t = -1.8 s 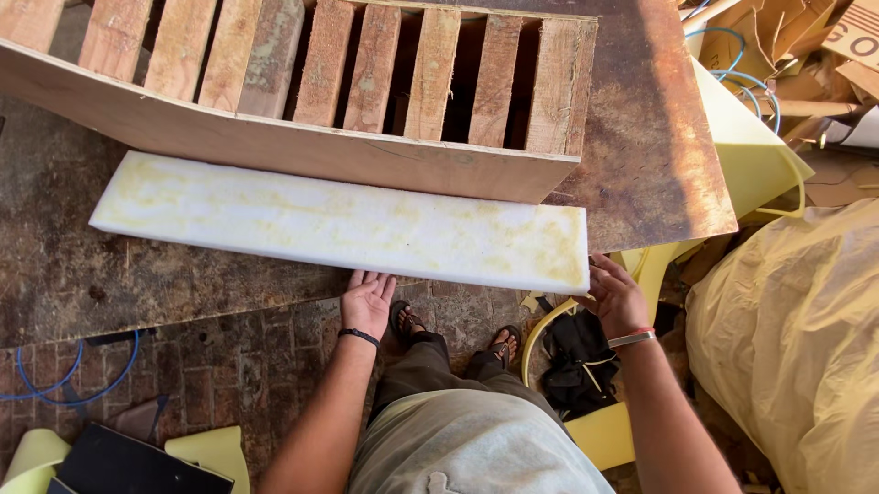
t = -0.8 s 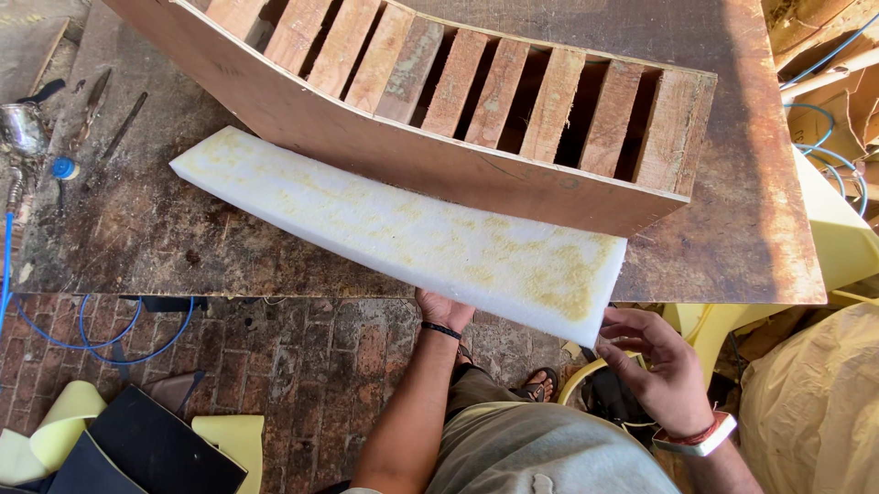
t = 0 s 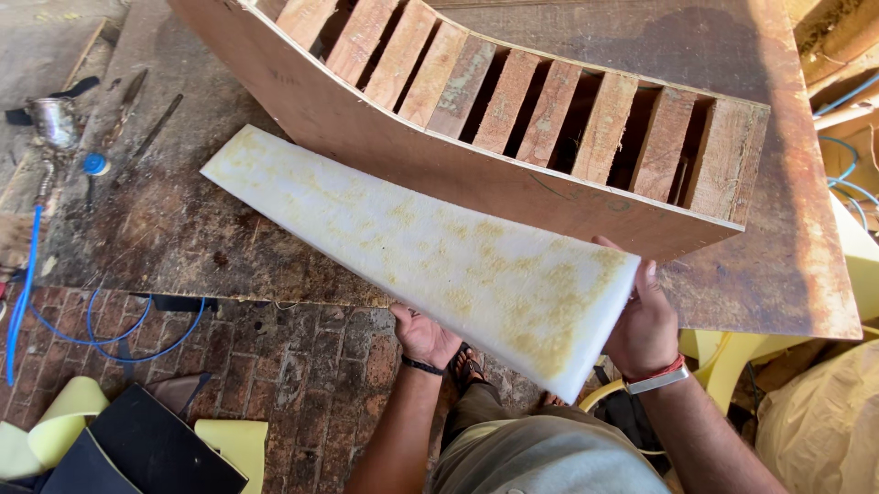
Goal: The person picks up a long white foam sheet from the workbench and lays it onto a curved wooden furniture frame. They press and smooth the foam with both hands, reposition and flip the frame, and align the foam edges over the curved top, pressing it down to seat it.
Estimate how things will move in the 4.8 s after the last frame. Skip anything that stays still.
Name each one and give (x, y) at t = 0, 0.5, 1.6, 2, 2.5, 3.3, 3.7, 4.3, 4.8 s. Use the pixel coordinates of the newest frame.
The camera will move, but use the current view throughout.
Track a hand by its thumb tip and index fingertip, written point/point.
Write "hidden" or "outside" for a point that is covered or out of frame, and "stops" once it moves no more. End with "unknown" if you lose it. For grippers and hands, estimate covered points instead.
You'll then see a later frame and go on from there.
long white foam sheet: (405, 254) (396, 277) (246, 372) (227, 376) (216, 348) (230, 326) (207, 332) (188, 286) outside
curved slatted wooden furniture frame: (453, 123) (453, 123) (409, 130) (368, 142) stops
left hand: (392, 312)/(437, 264) (425, 400)/(451, 344) outside outside outside outside (326, 459)/(300, 435) outside outside
right hand: (651, 260)/(596, 245) (614, 285)/(594, 275) (468, 415)/(469, 337) (397, 409)/(384, 407) (313, 398)/(279, 417) (316, 384)/(266, 416) (295, 410)/(270, 441) (250, 395)/(239, 445) (204, 418)/(198, 392)

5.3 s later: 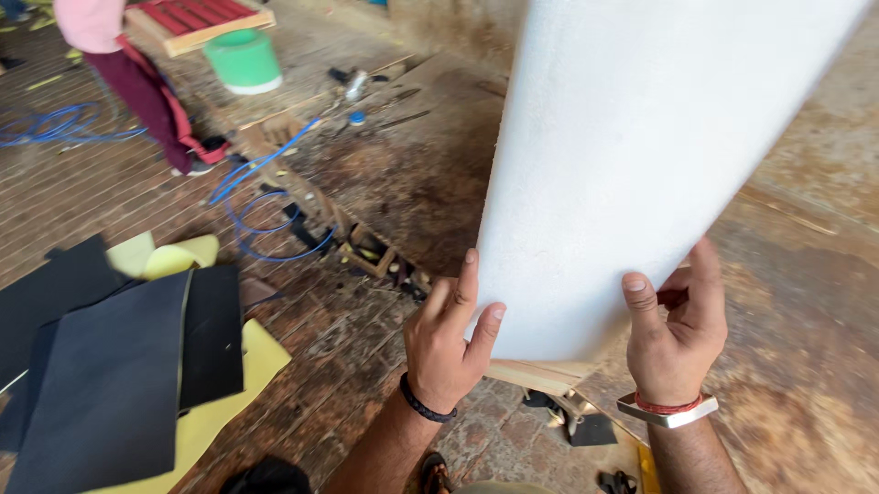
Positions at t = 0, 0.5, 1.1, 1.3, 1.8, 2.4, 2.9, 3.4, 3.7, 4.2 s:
long white foam sheet: (632, 130) (623, 171) (601, 142) (604, 142) (616, 163) (615, 184) (617, 179) (616, 168) (613, 175) (615, 180)
left hand: (498, 308)/(472, 255) (551, 281)/(533, 228) (588, 305)/(511, 253) (608, 323)/(529, 259) (624, 354)/(550, 275) (629, 344)/(559, 261) (641, 331)/(570, 248) (635, 327)/(565, 244) (629, 327)/(563, 244) (623, 329)/(556, 252)
right hand: (631, 275)/(688, 230) (665, 265)/(733, 211) (635, 302)/(690, 251) (641, 306)/(689, 255) (641, 326)/(682, 275) (649, 309)/(678, 265) (654, 296)/(680, 254) (655, 294)/(682, 251) (653, 294)/(680, 252) (646, 302)/(673, 261)

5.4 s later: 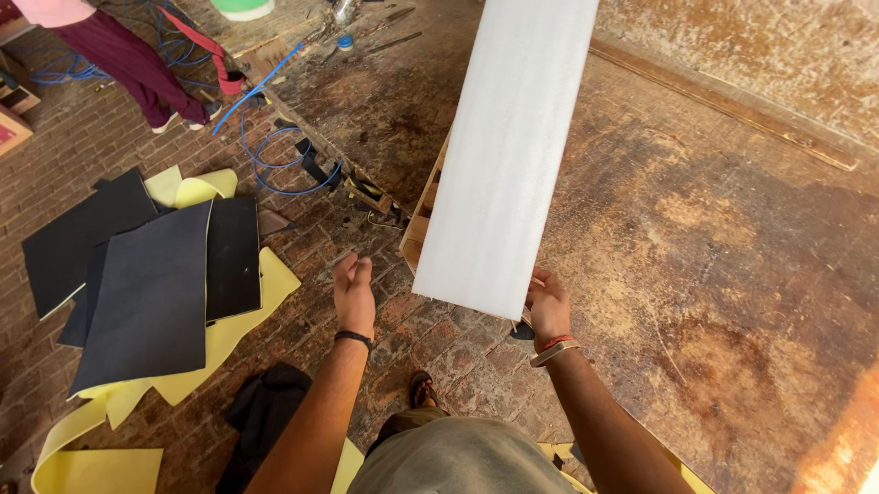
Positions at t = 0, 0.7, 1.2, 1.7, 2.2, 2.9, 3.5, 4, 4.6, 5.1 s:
long white foam sheet: (515, 123) outside outside outside outside outside (460, 26) (448, 33) (454, 21) (453, 24)
curved slatted wooden furniture frame: (426, 206) (486, 107) (466, 91) (464, 59) (466, 71) (461, 111) stops
left hand: (364, 259)/(353, 252) (406, 247)/(391, 249) (336, 174)/(313, 183) (391, 167)/(370, 170) (383, 133)/(368, 139) (498, 129)/(521, 113) (700, 57)/(697, 9) (670, 54)/outside (659, 62)/(670, 10) (654, 75)/(667, 32)
right hand: (529, 290)/(525, 272) (449, 209)/(448, 197) (559, 107)/(573, 99) outside (648, 64)/(643, 77) (718, 168)/(730, 168) (769, 12)/outside outside outside outside

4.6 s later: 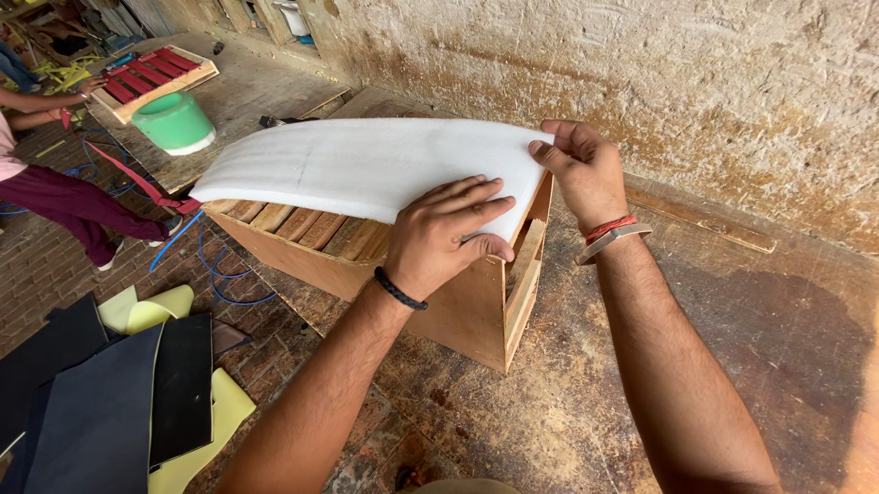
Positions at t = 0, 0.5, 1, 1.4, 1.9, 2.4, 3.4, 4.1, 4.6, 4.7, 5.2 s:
long white foam sheet: (360, 167) (360, 170) (362, 170) (361, 170) (365, 166) (382, 174) (385, 226) (385, 235) (389, 233) (388, 232) (376, 224)
left hand: (508, 250)/(508, 203) (510, 256)/(513, 217) (510, 255)/(510, 220) (510, 251)/(514, 223) (445, 179)/(456, 192) (432, 163)/(435, 127) (440, 174)/(452, 146) (436, 171)/(450, 145) (438, 170)/(453, 145) (438, 172)/(453, 147) (433, 166)/(445, 141)
right hand: (536, 147)/(543, 128) (540, 154)/(545, 140) (540, 158)/(546, 145) (543, 159)/(545, 145) (434, 179)/(449, 128) (452, 196)/(462, 148) (473, 211)/(469, 160) (458, 208)/(461, 157) (451, 203)/(458, 159) (450, 203)/(457, 158) (464, 180)/(455, 150)

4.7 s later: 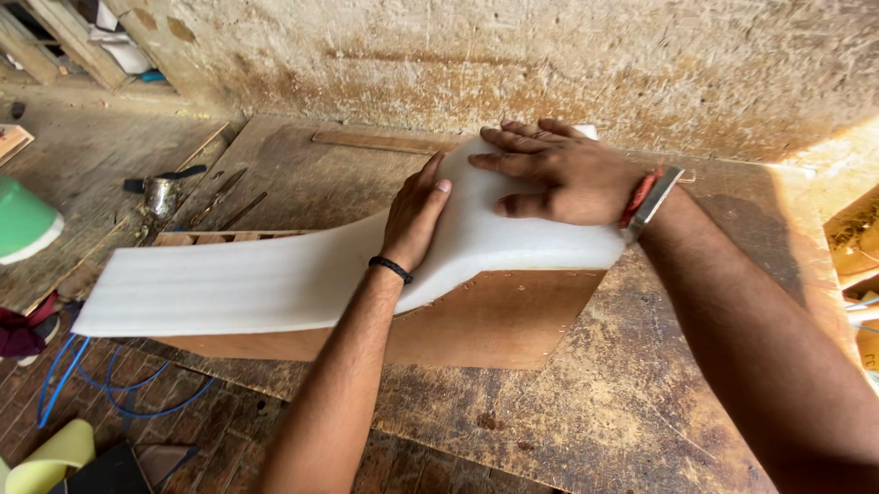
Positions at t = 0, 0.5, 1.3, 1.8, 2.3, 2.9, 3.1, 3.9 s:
long white foam sheet: (354, 268) (354, 264) (337, 243) (349, 233) (351, 221) stops
left hand: (446, 185)/(437, 154) (439, 180)/(426, 150) (506, 221)/(516, 114) (533, 189)/(532, 109) (537, 189)/(551, 111) (534, 180)/(537, 114) (535, 180)/(537, 114) (543, 180)/(543, 118)
right hand: (496, 214)/(475, 164) (509, 184)/(478, 156) (625, 202)/(615, 185) (595, 238)/(605, 203) (589, 240)/(607, 205) (624, 235)/(611, 203) (629, 238)/(613, 207) (596, 251)/(631, 216)

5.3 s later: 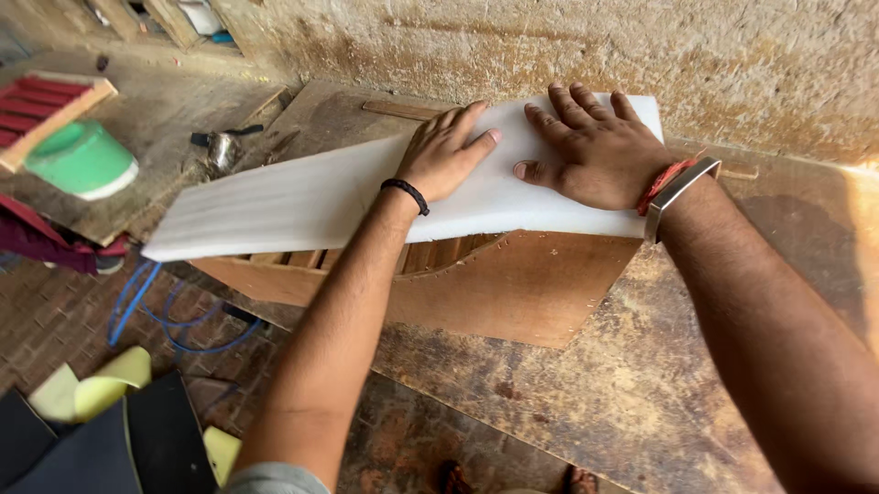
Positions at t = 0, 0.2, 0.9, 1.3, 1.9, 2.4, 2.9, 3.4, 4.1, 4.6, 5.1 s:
long white foam sheet: (378, 192) (387, 201) (395, 220) (393, 218) (389, 220) (403, 210) (400, 212) (384, 185) (385, 201) (383, 217) (390, 231)
left hand: (495, 133)/(480, 97) (498, 138)/(484, 106) (497, 149)/(490, 120) (499, 150)/(490, 116) (502, 143)/(490, 112) (530, 149)/(515, 104) (530, 149)/(513, 104) (521, 149)/(521, 113) (495, 157)/(490, 111) (470, 169)/(472, 133) (452, 197)/(445, 172)
right hand: (521, 177)/(534, 106) (523, 181)/(539, 112) (528, 191)/(534, 115) (529, 192)/(539, 119) (528, 186)/(538, 114) (528, 195)/(538, 121) (525, 189)/(535, 113) stops

